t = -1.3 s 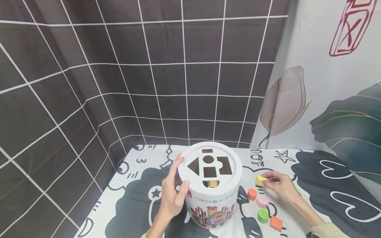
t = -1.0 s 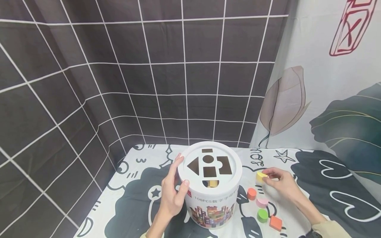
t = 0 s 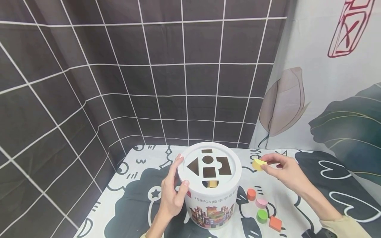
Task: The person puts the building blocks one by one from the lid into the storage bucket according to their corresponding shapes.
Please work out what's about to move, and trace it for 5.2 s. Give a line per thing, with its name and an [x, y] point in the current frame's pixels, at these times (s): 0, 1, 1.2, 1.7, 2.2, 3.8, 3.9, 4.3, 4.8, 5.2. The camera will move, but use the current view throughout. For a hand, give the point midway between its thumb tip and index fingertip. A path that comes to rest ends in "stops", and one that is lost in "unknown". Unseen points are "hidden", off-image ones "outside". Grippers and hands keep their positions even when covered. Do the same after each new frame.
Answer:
yellow semicircular block: [259, 165] [251, 159] [245, 160] [228, 164] [220, 171] [211, 180] [211, 181] hidden hidden hidden
right hand: [264, 164] [256, 160] [250, 160] [233, 165] [225, 171] [216, 180] [216, 180] [216, 180] [235, 169] [253, 168]

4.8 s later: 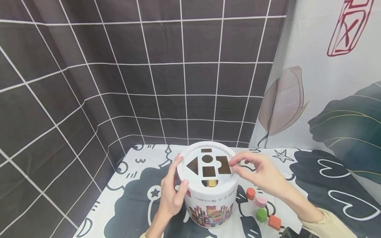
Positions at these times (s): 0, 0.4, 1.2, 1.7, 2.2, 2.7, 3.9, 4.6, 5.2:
right hand: [235, 168] [252, 167] [269, 180] [273, 189] [273, 193] [271, 196] [265, 202] [265, 204] [267, 198]

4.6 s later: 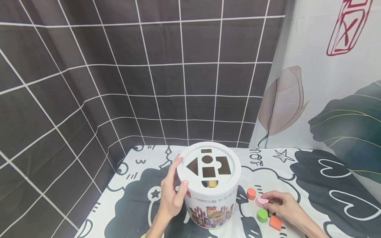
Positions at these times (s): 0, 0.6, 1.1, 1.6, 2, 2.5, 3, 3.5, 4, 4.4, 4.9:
pink semicircular block: [262, 202] [264, 197] [264, 194] [265, 189] [264, 185] [262, 180] [259, 172] [256, 166] [249, 164] [244, 161] [230, 165]
right hand: [265, 204] [268, 198] [268, 193] [269, 189] [268, 184] [267, 178] [264, 171] [260, 166] [254, 163] [249, 161] [235, 165]

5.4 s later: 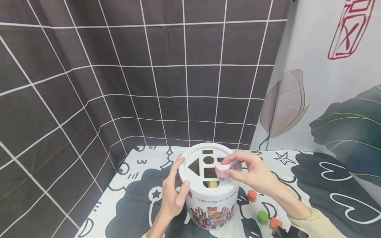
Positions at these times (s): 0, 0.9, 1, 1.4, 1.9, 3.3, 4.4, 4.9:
pink semicircular block: [222, 171] [211, 178] [211, 179] hidden hidden hidden hidden hidden
right hand: [228, 170] [215, 178] [214, 179] [214, 181] [236, 169] [266, 180] [261, 192] [260, 193]

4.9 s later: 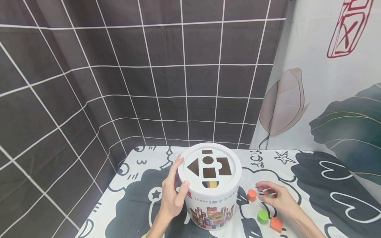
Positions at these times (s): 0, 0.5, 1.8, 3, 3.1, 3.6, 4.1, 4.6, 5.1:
orange cylinder block: [252, 195] [252, 195] [252, 195] [258, 181] [258, 178] [257, 170] [254, 161] [251, 156] [246, 151]
right hand: [260, 192] [258, 195] [255, 196] [262, 180] [262, 178] [262, 170] [260, 160] [257, 156] [250, 151]

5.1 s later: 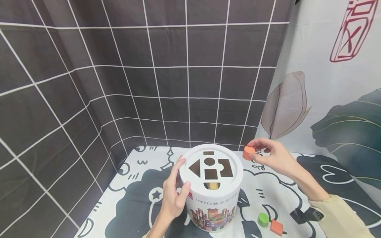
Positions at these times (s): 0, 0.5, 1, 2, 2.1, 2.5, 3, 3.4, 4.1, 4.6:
orange cylinder block: [249, 153] [238, 151] [228, 152] [212, 156] [211, 156] [209, 158] hidden hidden hidden hidden
right hand: [252, 153] [242, 150] [231, 151] [216, 155] [215, 155] [213, 157] [220, 155] [241, 153] [263, 171] [271, 186]

